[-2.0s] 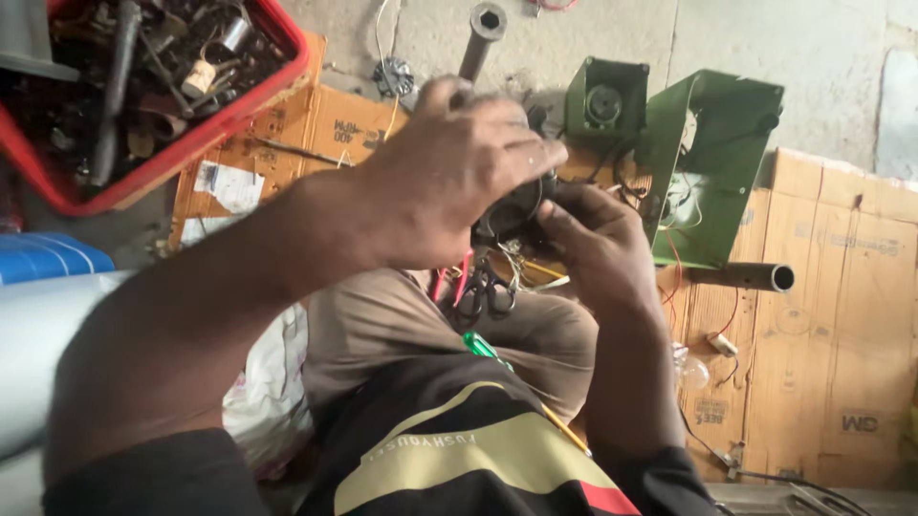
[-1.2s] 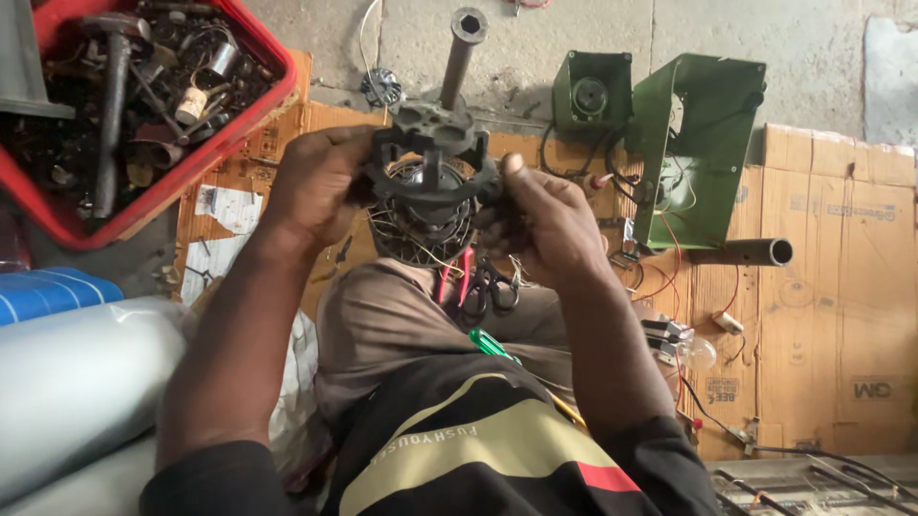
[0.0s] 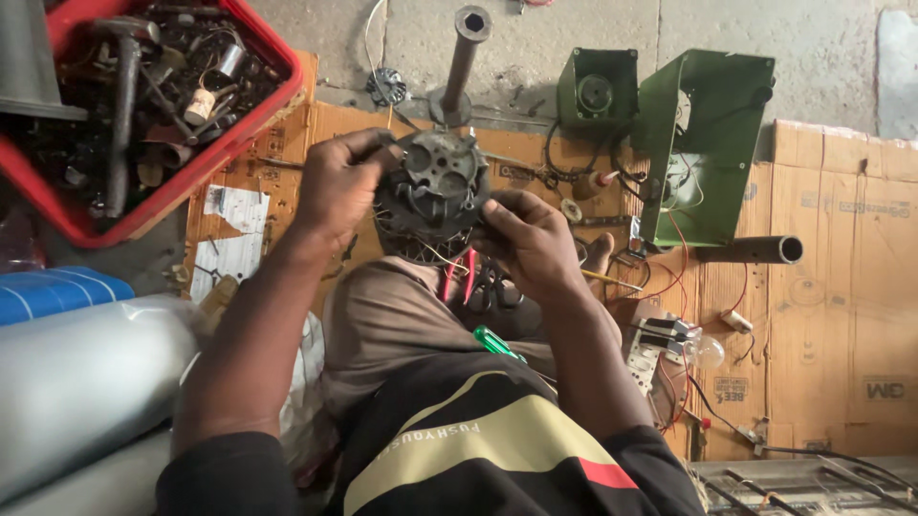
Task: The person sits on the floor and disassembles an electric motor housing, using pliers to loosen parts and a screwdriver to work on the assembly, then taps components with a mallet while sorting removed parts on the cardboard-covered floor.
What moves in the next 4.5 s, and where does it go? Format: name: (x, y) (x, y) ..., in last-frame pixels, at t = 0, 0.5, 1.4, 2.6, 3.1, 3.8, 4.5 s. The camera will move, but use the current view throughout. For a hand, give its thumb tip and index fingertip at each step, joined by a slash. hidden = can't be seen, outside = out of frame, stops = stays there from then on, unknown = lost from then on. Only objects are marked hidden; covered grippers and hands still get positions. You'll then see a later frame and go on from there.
grey metal motor housing: (438, 179) (444, 152) (419, 63) outside outside (245, 22) (210, 23)
red-handled combination pliers: (459, 274) (459, 274) (459, 274) (365, 145) (339, 112) (360, 75) (264, 95)
left hand: (403, 149)/(411, 141) (413, 124)/(414, 109) (382, 6)/(386, 15) (333, 29)/outside (331, 19)/outside (281, 68)/outside (241, 62)/outside
right hand: (496, 201)/(485, 199) (501, 178)/(493, 175) (470, 84)/(461, 91) (328, 111)/(347, 109) (293, 84)/(319, 102) (365, 61)/(365, 35) (252, 65)/(273, 31)

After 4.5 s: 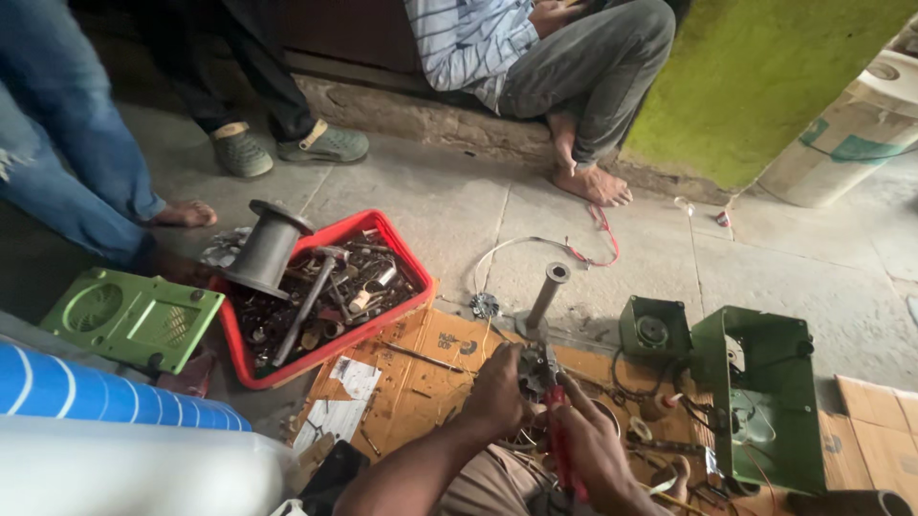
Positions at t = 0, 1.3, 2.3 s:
red-handled combination pliers: (558, 423) (597, 423) (608, 385)
left hand: (549, 399)/(533, 344) (583, 433)/(528, 341) (574, 413)/(521, 320)
right hand: (563, 405)/(564, 376) (627, 446)/(615, 417) (634, 395)/(627, 376)

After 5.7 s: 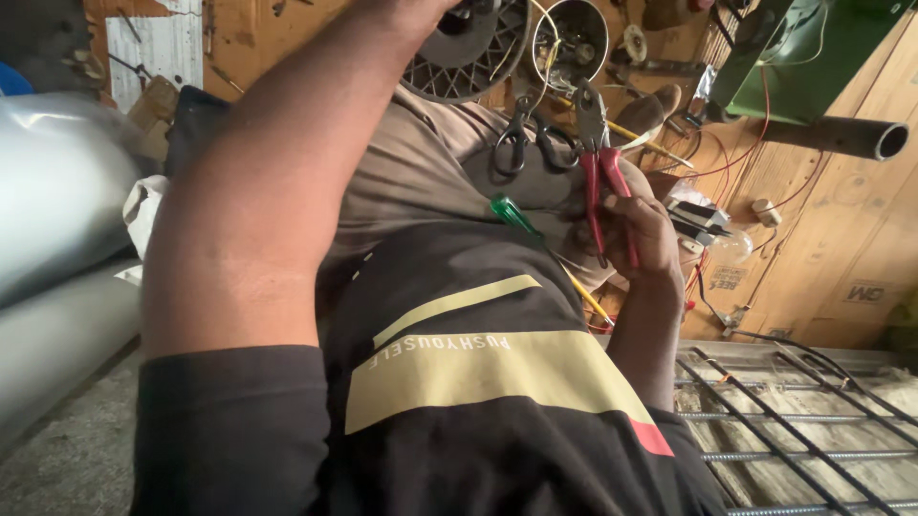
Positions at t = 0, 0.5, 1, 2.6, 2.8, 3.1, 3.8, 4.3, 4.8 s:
red-handled combination pliers: (601, 169) (648, 156) (590, 136) (625, 105) stops
right hand: (609, 199)/(590, 158) (654, 186)/(634, 145) (581, 134)/(563, 130) outside outside outside (757, 196)/(759, 176) (646, 238)/(642, 223) (617, 241)/(610, 235)

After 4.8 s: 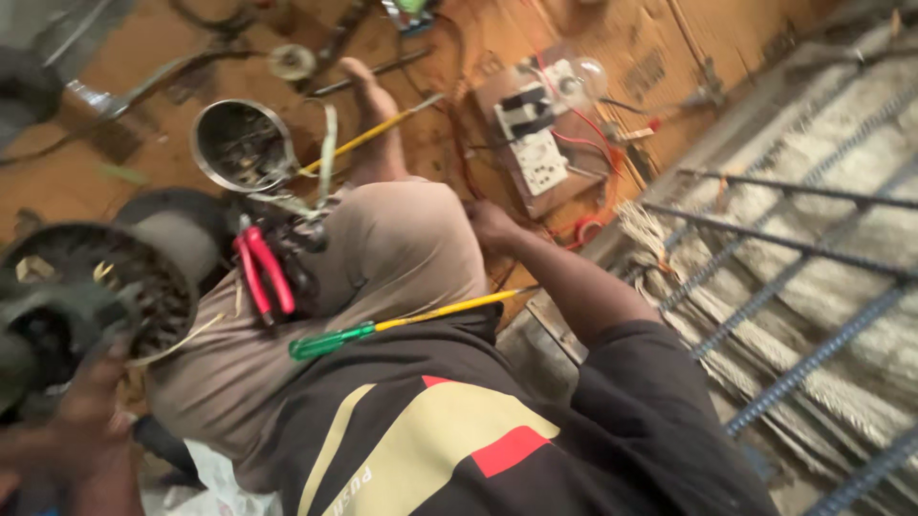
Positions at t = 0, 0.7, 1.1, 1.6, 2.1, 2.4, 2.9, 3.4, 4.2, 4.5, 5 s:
grey metal motor housing: (50, 344) (95, 333) (79, 301) (106, 239) (115, 273) (92, 307) (87, 301) (70, 291) (80, 271) (50, 294) (68, 270)
orange-handled circlip pliers: hidden hidden hidden hidden hidden hidden (328, 195) (378, 148) (398, 112) (393, 160) (402, 144)
black-handled scissors: (291, 236) (291, 236) (291, 236) (291, 236) (245, 234) (216, 232) (194, 216) stops
left hand: (128, 340)/outside (220, 320)/outside (215, 295)/outside (213, 240)/(11, 254) (214, 270)/(31, 275) (199, 302)/(12, 319) (193, 297)/(12, 315) (188, 288)/outside (178, 275)/outside (144, 279)/outside (137, 250)/(2, 255)
right hand: (429, 225)/(435, 212) (411, 161)/(401, 155) (326, 197)/(337, 206) (285, 213)/(303, 211) (237, 229)/(251, 226) (234, 247)/(245, 240) (312, 224)/(309, 208) (390, 155)/(377, 137) (409, 112)/(378, 74) (400, 193)/(375, 165) (401, 171)/(388, 159)

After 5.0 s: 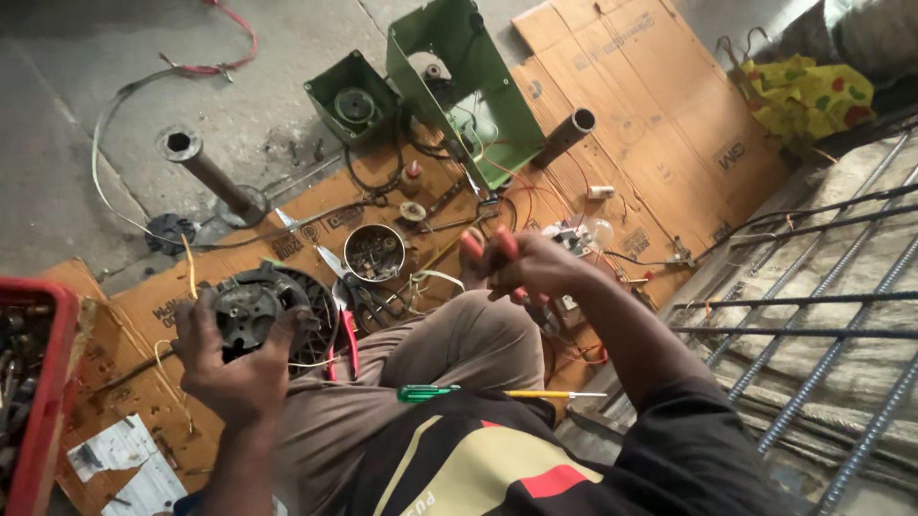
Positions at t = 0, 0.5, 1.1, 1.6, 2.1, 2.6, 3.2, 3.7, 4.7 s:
grey metal motor housing: (247, 318) (268, 296) (280, 259) (273, 257) (271, 251) (267, 247) (265, 247) (263, 247) (249, 266)
orange-handled circlip pliers: (495, 261) (391, 174) (228, 210) (223, 209) (203, 221) (168, 212) (185, 222) (180, 207) (215, 189)
left hand: (296, 312)/(213, 299) (310, 289)/(237, 276) (322, 257)/(242, 243) (316, 252)/(240, 236) (313, 248)/(232, 236) (307, 246)/(228, 232) (302, 239)/(223, 225) (297, 245)/(227, 226) (275, 257)/(219, 245)
right hand: (492, 279)/(482, 272) (407, 114)/(378, 45) (208, 150)/(174, 103) (196, 172)/(187, 174) (191, 184)/(137, 175) (169, 171)/(94, 183) (213, 189)/(158, 212) (208, 181)/(114, 171) (238, 128)/(225, 121)

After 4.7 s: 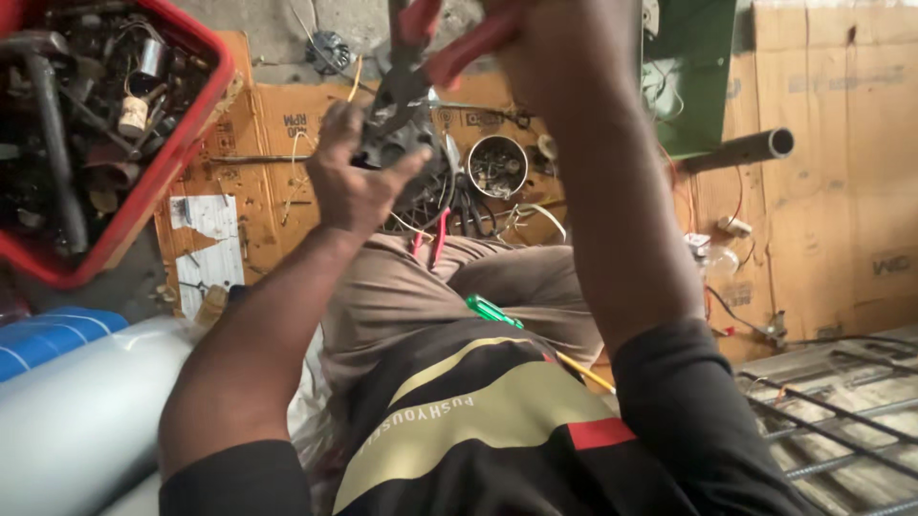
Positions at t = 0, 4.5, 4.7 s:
grey metal motor housing: (394, 143) (372, 148) (367, 129)
orange-handled circlip pliers: (430, 50) (541, 315) (543, 311)
left hand: (422, 148)/(379, 108) (340, 104)/(316, 102) (364, 102)/(344, 97)
right hand: outside (538, 266)/(513, 254) (539, 265)/(517, 253)

